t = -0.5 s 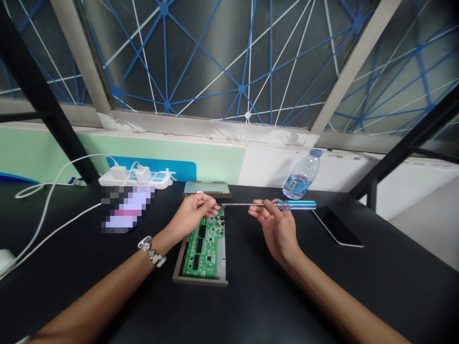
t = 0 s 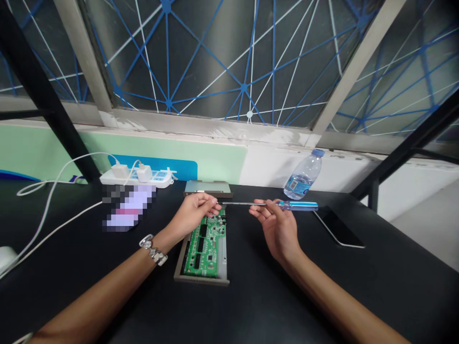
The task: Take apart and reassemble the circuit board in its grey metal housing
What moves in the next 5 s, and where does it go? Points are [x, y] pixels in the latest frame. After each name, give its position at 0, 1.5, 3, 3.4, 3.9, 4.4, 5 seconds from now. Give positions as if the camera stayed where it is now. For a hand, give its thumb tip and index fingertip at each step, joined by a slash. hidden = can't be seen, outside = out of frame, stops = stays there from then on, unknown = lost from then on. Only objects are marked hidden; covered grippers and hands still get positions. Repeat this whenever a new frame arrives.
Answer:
blue-handled screwdriver: [273, 204] [277, 205] [208, 161] [208, 165] stops
grey metal housing base with green circuit board: [204, 244] [204, 244] [204, 244] [204, 244] [213, 241] [221, 241] [222, 242]
left hand: [217, 199]/[217, 204] [216, 209]/[216, 211] [203, 200]/[205, 204] [201, 203]/[201, 206] [203, 202]/[203, 205] [210, 199]/[208, 199] [208, 198]/[213, 198]
right hand: [267, 201]/[273, 203] [268, 202]/[275, 203] [202, 164]/[205, 167] [201, 169]/[203, 170] [201, 168]/[205, 171] [202, 171]/[206, 172] [203, 184]/[201, 179]

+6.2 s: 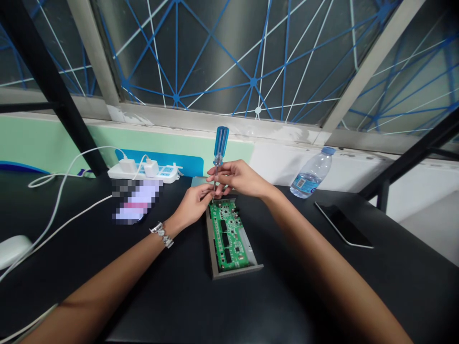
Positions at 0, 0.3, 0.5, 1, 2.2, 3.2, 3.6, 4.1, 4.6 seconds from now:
left hand: [219, 192]/[221, 195] [221, 195]/[216, 190] [221, 195]/[215, 193] [217, 192]/[221, 193] [218, 192]/[221, 191] [216, 192]/[221, 191] [217, 202]/[219, 196] [210, 208]/[218, 199] [180, 205]/[184, 207]
right hand: [213, 178]/[208, 177] [212, 178]/[215, 181] [210, 177]/[218, 180] [213, 180]/[208, 176] [213, 174]/[218, 172] [215, 165]/[226, 166] [215, 163]/[227, 166] [214, 164]/[226, 167] [216, 156]/[230, 159]

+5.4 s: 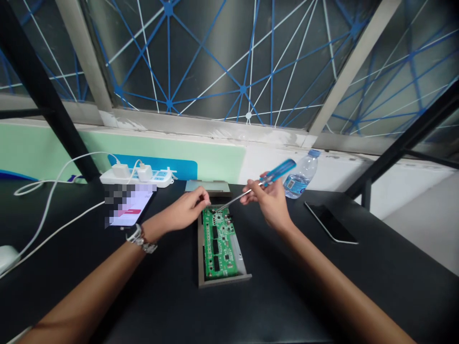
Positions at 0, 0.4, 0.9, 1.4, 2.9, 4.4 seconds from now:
blue-handled screwdriver: [259, 185] [266, 197] [267, 197] [268, 197] [235, 167] [233, 168]
left hand: [208, 201]/[207, 204] [215, 201]/[214, 206] [215, 200]/[215, 207] [214, 199]/[215, 206] [228, 198]/[228, 199] [232, 195]/[235, 197]
right hand: [249, 179]/[263, 178] [262, 191]/[271, 194] [264, 190]/[272, 194] [263, 190]/[272, 194] [225, 169]/[230, 168] [224, 181]/[225, 178]

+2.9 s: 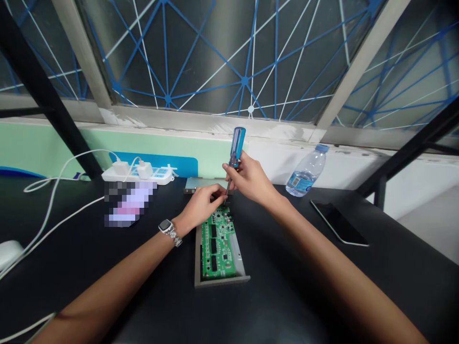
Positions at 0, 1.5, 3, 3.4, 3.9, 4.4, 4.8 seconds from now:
left hand: [227, 196]/[227, 198] [231, 193]/[235, 196] [234, 193]/[226, 193] [230, 194]/[230, 194] [234, 195]/[231, 191] [231, 192]/[234, 193] [231, 191]/[235, 192]
right hand: [222, 166]/[228, 165] [222, 179]/[224, 176] [225, 179]/[231, 179] [222, 178]/[227, 177] [225, 178]/[229, 179] [226, 180]/[227, 180] [227, 175]/[228, 171]

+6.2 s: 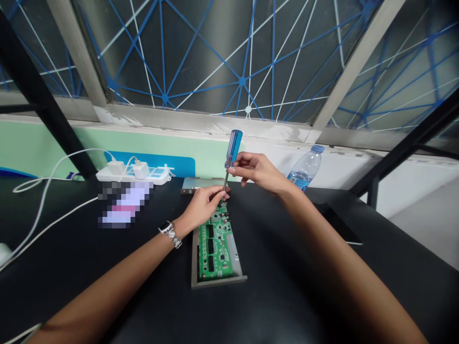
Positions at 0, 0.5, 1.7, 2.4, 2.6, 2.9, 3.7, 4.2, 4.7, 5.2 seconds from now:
blue-handled screwdriver: [229, 164] [228, 166] [246, 182] [243, 244] [243, 249] stops
grey metal housing base with green circuit board: [215, 245] [215, 245] [216, 244] [203, 239] [203, 239] [201, 234] [202, 212] [196, 214] [194, 216] [225, 191]
grey metal housing cover: [203, 183] [203, 183] [203, 183] [203, 183] [201, 185] [200, 185] [226, 202] [214, 210] [212, 211] [217, 190]
left hand: [226, 191]/[231, 197] [225, 192]/[231, 195] [204, 223]/[197, 208] [192, 216]/[187, 216] [191, 215]/[188, 216] [190, 211]/[188, 213] [194, 190]/[188, 181] [196, 191]/[190, 179] [200, 194]/[195, 180] [175, 205]/[176, 205]
right hand: [228, 172]/[234, 169] [226, 172]/[236, 167] [250, 165]/[264, 163] [235, 214]/[240, 198] [220, 193]/[219, 184] [210, 192]/[213, 187] [248, 192]/[233, 196] [235, 203]/[225, 206] [228, 209]/[222, 201] [236, 209]/[237, 182]

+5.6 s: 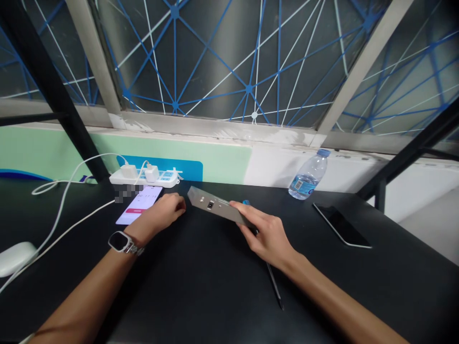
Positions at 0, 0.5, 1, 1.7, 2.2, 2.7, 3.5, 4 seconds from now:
blue-handled screwdriver: [270, 270] [270, 270] [270, 270] [260, 244] [274, 198] [276, 203] [282, 202] [285, 203]
grey metal housing base with green circuit board: [217, 205] [211, 216] [214, 206] [211, 203] stops
grey metal housing cover: [217, 208] [210, 226] [213, 216] stops
left hand: [183, 209]/[183, 212] [181, 205]/[184, 206] [206, 201]/[212, 201] [221, 212]/[222, 211] [218, 220]/[226, 213] [217, 223]/[227, 214] [224, 221]/[223, 224] [224, 221]/[223, 221]
right hand: [245, 224]/[231, 205] [242, 228]/[223, 214] [226, 222]/[215, 205] [253, 234]/[262, 238] [262, 196]/[263, 202] [260, 202]/[257, 207] [268, 198]/[266, 203] [270, 198]/[268, 206]

